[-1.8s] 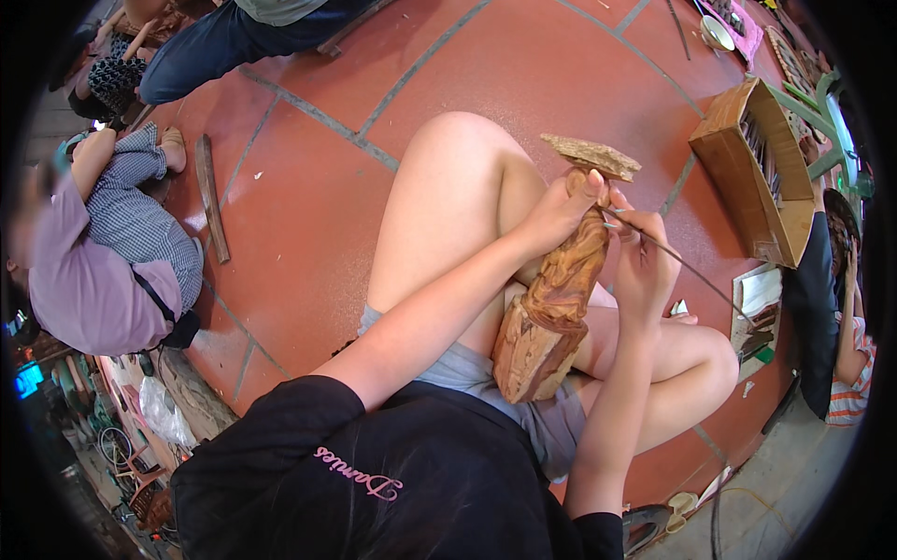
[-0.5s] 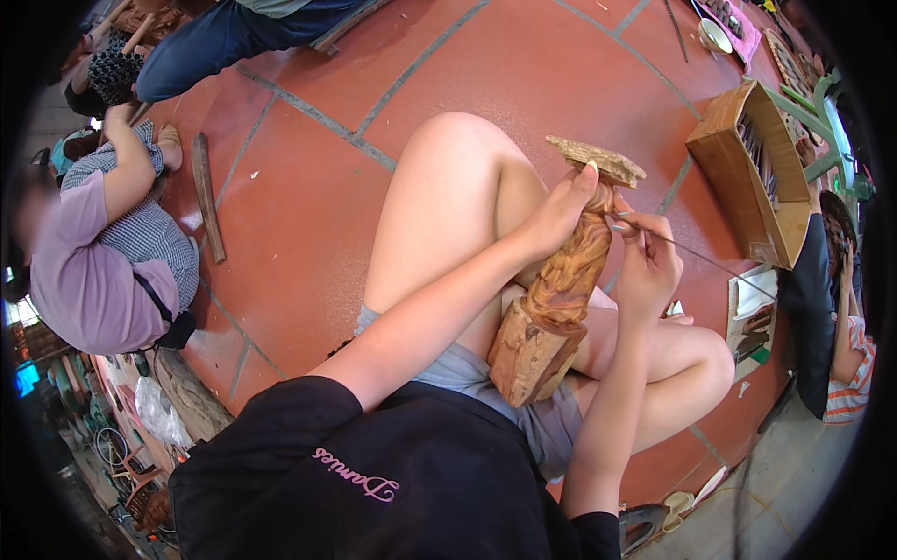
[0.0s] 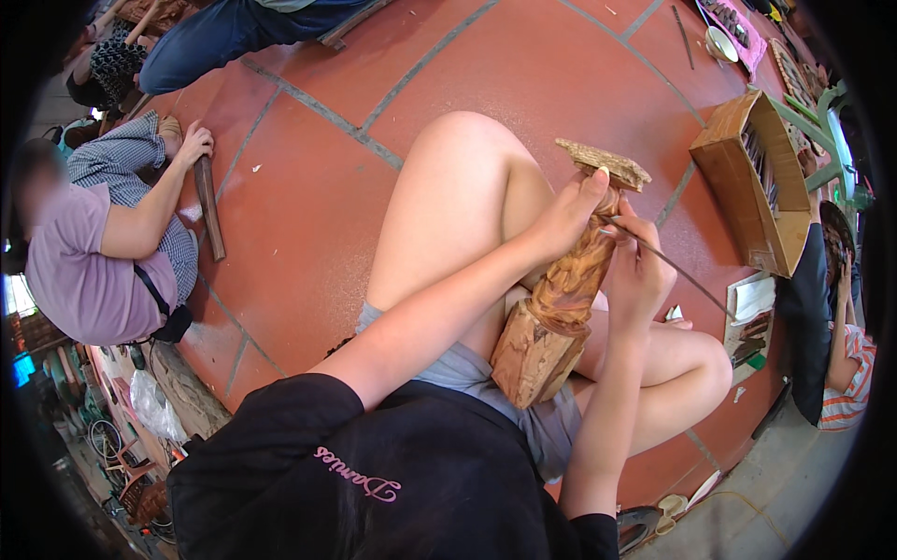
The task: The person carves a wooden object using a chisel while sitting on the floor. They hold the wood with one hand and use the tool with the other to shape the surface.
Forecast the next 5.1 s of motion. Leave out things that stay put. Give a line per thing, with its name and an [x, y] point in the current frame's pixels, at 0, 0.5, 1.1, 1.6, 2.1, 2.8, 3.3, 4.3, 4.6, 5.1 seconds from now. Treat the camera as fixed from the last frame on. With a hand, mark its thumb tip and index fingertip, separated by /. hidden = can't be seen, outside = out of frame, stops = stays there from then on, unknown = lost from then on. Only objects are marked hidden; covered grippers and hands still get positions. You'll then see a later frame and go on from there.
long flat metal chisel: [673, 265] [668, 269] [672, 279] [671, 280] [670, 275] [681, 262] [689, 264] [696, 267] [699, 266] [701, 274]
left hand: [603, 171]/[622, 202] [599, 172]/[613, 206] [602, 175]/[622, 213] [601, 175]/[620, 212] [596, 170]/[619, 207] [588, 169]/[621, 201] [587, 164]/[622, 211] [573, 159]/[625, 217] stops
right hand: [624, 233]/[622, 221] [620, 235]/[617, 228] [620, 236]/[617, 229] [619, 236]/[617, 228] [620, 235]/[619, 227] [626, 235]/[624, 228] [628, 234]/[628, 227] [630, 233]/[629, 233] [631, 230]/[629, 232] [628, 235]/[626, 240]

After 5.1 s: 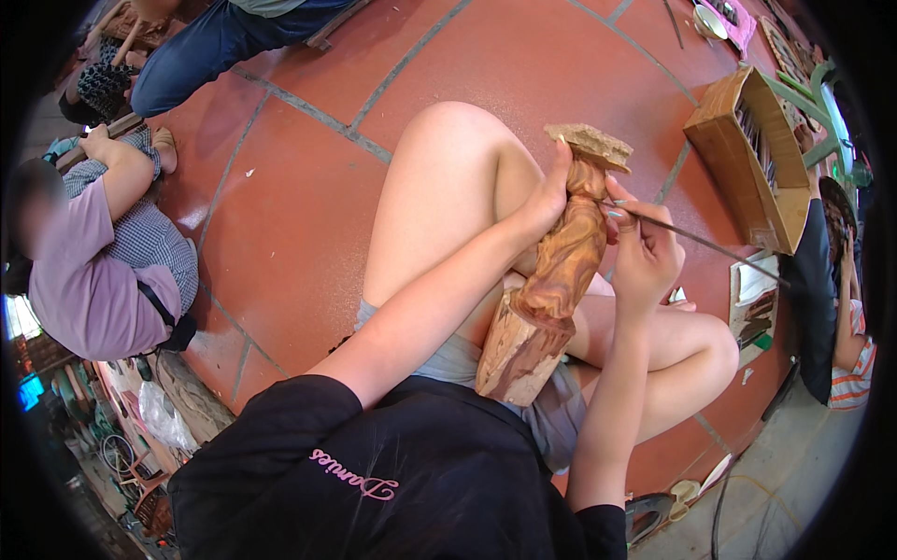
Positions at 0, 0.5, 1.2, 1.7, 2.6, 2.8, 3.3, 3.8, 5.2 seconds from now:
carved wooden figurine: [565, 263] [576, 231] [584, 205] [588, 209] [589, 215] [592, 219] [589, 221] [587, 222] [595, 206]
long flat metal chisel: [701, 241] [696, 235] [651, 232] [643, 238] [646, 243] [653, 243] [649, 244] [643, 245] [660, 236]
left hand: [558, 129]/[617, 175] [552, 120]/[615, 167] [560, 114]/[610, 150] [565, 119]/[612, 155] [567, 122]/[615, 155] [571, 124]/[616, 154] [571, 123]/[614, 153] [576, 122]/[615, 161] [565, 114]/[626, 152]
right hand: [621, 204]/[619, 209] [653, 203]/[657, 194] [620, 204]/[636, 196] [614, 209]/[628, 191] [615, 211]/[629, 196] [623, 212]/[636, 198] [622, 211]/[633, 200] [620, 203]/[629, 195] [630, 211]/[645, 198]

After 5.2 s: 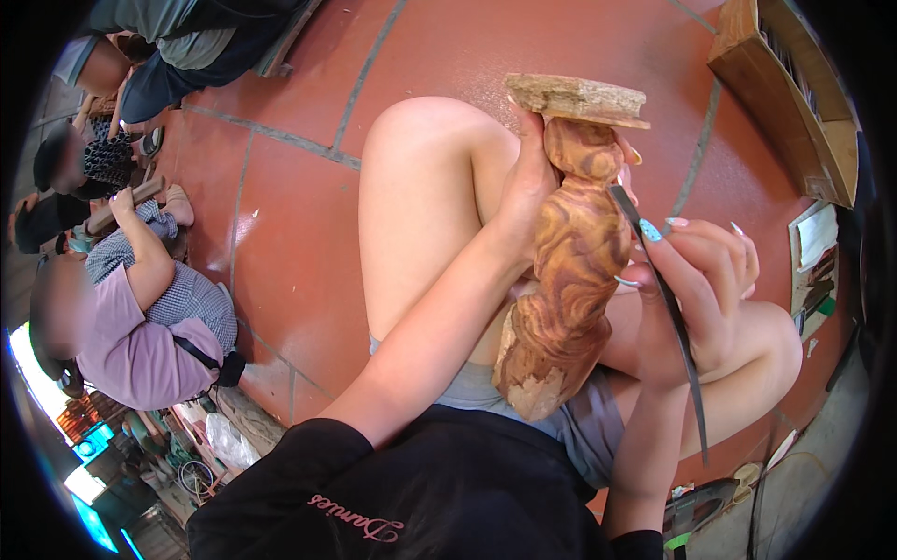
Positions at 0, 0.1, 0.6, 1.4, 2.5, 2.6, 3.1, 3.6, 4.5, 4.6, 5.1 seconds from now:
carved wooden figurine: [576, 249] [576, 251] [580, 253] [573, 272] [564, 273] [560, 279] [569, 282] [581, 288] [582, 269] [580, 269] [571, 275]
long flat metal chisel: [678, 316] [667, 318] [661, 320] [667, 336] [619, 304] [637, 314] [639, 317] [660, 325] [711, 289] [698, 294] [662, 298]
left hand: [501, 103]/[621, 142] [505, 104]/[622, 146] [521, 106]/[622, 139] [511, 115]/[615, 144] [528, 107]/[599, 165] [529, 113]/[598, 173] [540, 112]/[606, 175] [562, 120]/[620, 182] [535, 118]/[618, 161] [539, 117]/[618, 161] [531, 127]/[612, 168]
right hand: [626, 268]/[654, 242] [630, 269]/[640, 243] [625, 260]/[647, 243] [627, 270]/[650, 254] [598, 239]/[606, 224] [608, 249]/[612, 226] [615, 242]/[625, 227] [634, 252]/[648, 244] [672, 238]/[673, 234] [657, 239]/[657, 238] [619, 227]/[626, 226]

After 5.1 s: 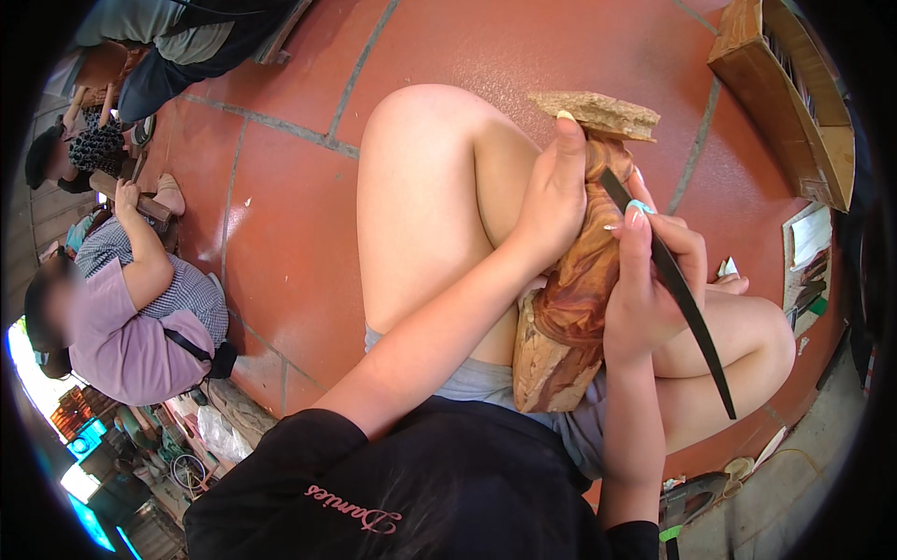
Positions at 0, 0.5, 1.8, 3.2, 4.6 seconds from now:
carved wooden figurine: [586, 262] [581, 266] [579, 271] [576, 275] [607, 213]
long flat metal chisel: [677, 286] [669, 307] [674, 310] [682, 306] [663, 265]
left hand: [553, 113]/[624, 157] [557, 119]/[625, 173] [545, 117]/[614, 173] [536, 115]/[616, 168] [558, 96]/[613, 128]
right hand: [635, 216]/[642, 214] [622, 230]/[639, 228] [631, 225]/[643, 230] [641, 230]/[653, 232] [619, 209]/[629, 226]

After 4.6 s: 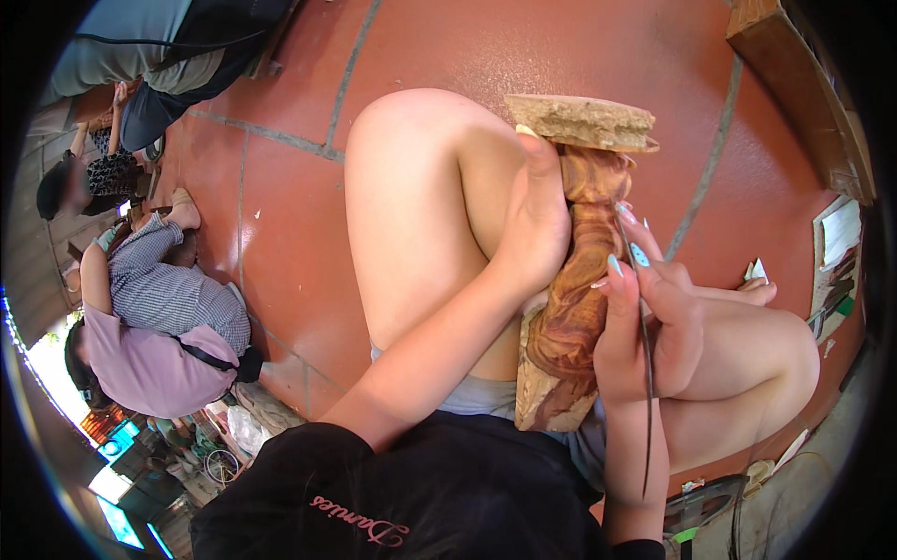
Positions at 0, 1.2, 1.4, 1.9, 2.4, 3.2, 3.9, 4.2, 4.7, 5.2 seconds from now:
carved wooden figurine: [582, 273] [584, 278] [584, 284] [590, 295] [597, 301] [474, 522] outside outside outside outside
long flat metal chisel: [646, 343] [763, 336] [760, 322] [745, 310] [745, 355] outside outside outside outside outside
left hand: [504, 130]/[601, 149] [485, 120]/[623, 149] [476, 130]/[626, 154] [490, 138]/[627, 151] [503, 143]/[642, 164] [397, 430]/[507, 456] outside outside outside unknown
right hand: [597, 269]/[611, 288] [729, 275]/[750, 251] [732, 282]/[739, 231] [732, 285]/[721, 242] [710, 301]/[717, 280] [512, 547]/[516, 553] outside outside outside outside

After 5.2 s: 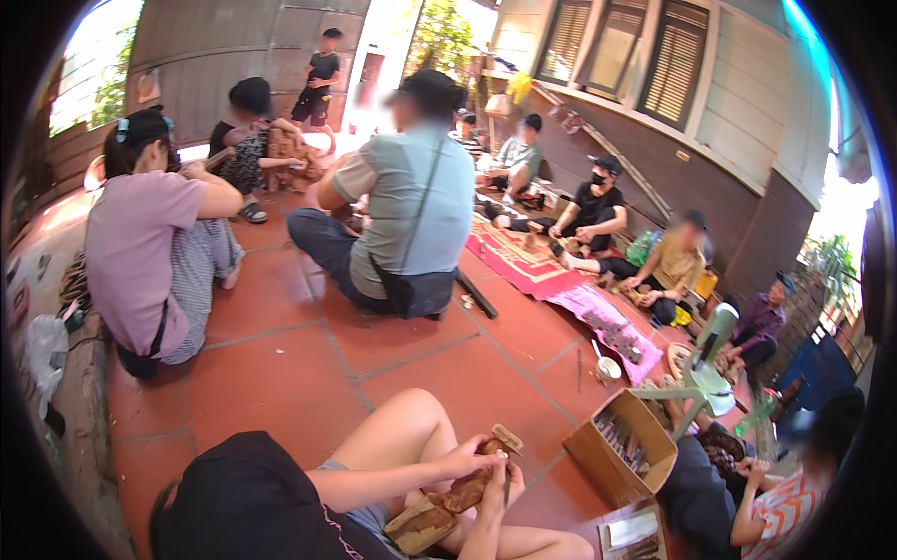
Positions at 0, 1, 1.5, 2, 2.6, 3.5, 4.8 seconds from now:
carved wooden figurine: [457, 496] [370, 526] [367, 513] [348, 488] [347, 474] [457, 426] [444, 389]
long flat metal chisel: [506, 483] [485, 520] [469, 546] [401, 537] [409, 511] [492, 447] [478, 399]
left hand: [503, 456]/[495, 441] [384, 515]/[408, 457] [385, 507]/[422, 448] [378, 473]/[397, 414] [373, 449]/[392, 393] [471, 415]/[464, 393] [447, 371]/[462, 373]
right hand: [500, 458]/[499, 459] [427, 475]/[447, 465] [431, 489]/[451, 476] [387, 491]/[434, 478] [379, 466]/[406, 448] [490, 428]/[488, 419] [462, 395]/[465, 393]

